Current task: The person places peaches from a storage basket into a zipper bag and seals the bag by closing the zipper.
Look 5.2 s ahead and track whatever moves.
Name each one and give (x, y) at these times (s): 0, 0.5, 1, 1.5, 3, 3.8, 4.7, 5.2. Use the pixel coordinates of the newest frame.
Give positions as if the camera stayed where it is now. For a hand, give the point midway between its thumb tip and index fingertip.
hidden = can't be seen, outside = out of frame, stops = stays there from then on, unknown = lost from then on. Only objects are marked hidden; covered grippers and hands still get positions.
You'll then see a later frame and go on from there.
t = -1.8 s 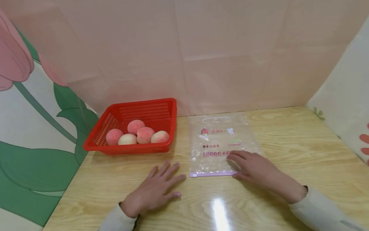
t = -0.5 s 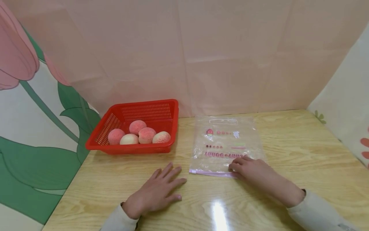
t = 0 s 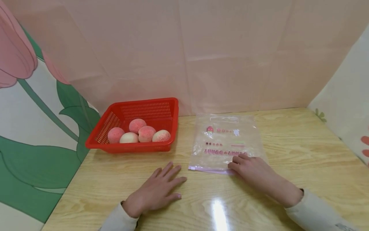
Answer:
clear zipper bag with purple zip: (226, 144) (226, 145) (229, 148) (230, 149) (232, 154) (234, 153) (231, 154) (226, 145)
right hand: (240, 168) (236, 162) (234, 164) (230, 163) (228, 157) (233, 146) (231, 156) (246, 134)

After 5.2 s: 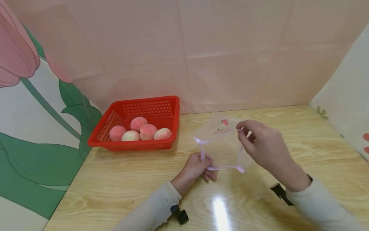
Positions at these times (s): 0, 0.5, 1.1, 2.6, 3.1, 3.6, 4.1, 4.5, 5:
clear zipper bag with purple zip: (227, 143) (227, 140) (226, 140) (227, 140) (228, 140) (233, 142) (236, 143) stops
left hand: (220, 162) (218, 156) (215, 158) (215, 154) (214, 154) (205, 158) (181, 139) (168, 131) (170, 132)
right hand: (247, 132) (241, 137) (243, 135) (246, 132) (242, 135) (238, 138) stops

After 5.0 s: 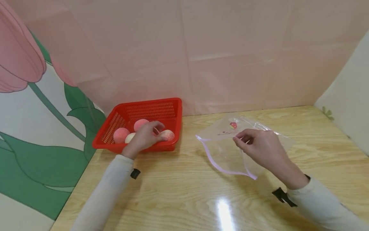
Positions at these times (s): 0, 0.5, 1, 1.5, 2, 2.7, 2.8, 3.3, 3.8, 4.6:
pink and cream peach: (166, 136) (166, 136) (167, 135) (168, 134) (167, 128) (167, 126) (167, 126) (167, 124) (161, 118) (169, 130)
left hand: (173, 134) (174, 135) (175, 134) (176, 133) (175, 127) (176, 125) (176, 125) (175, 124) (169, 117) (176, 128)

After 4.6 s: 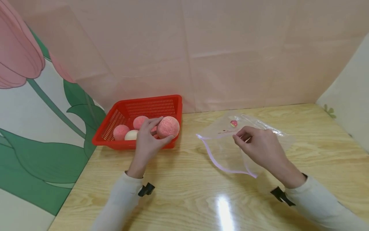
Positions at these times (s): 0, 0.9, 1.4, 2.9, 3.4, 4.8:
pink and cream peach: (168, 128) (188, 146) (194, 151) (206, 158) (216, 162) (220, 159)
left hand: (176, 126) (198, 146) (203, 151) (215, 160) (225, 163) (222, 165)

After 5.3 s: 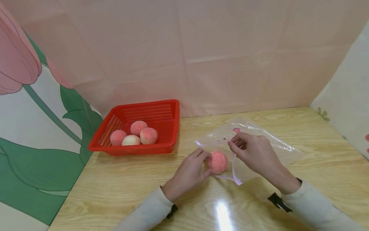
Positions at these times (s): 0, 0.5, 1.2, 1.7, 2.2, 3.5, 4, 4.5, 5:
pink and cream peach: (217, 162) (219, 162) (221, 162) (224, 155) (230, 146) stops
left hand: (220, 165) (226, 162) (226, 160) (226, 163) (218, 164) (151, 136) (139, 137) (140, 141) (141, 140)

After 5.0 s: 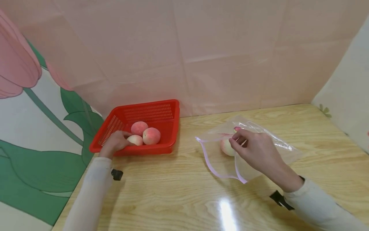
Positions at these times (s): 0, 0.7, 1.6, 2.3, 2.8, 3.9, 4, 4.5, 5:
mostly cream peach: (134, 141) (132, 137) (134, 135) (134, 134) (134, 134) (133, 129) (135, 129) (153, 135) (165, 141)
left hand: (141, 140) (141, 134) (141, 133) (142, 133) (141, 132) (140, 128) (142, 129) (160, 135) (173, 142)
right hand: (239, 142) (237, 143) (236, 144) (237, 143) (239, 137) (244, 130) (243, 130) stops

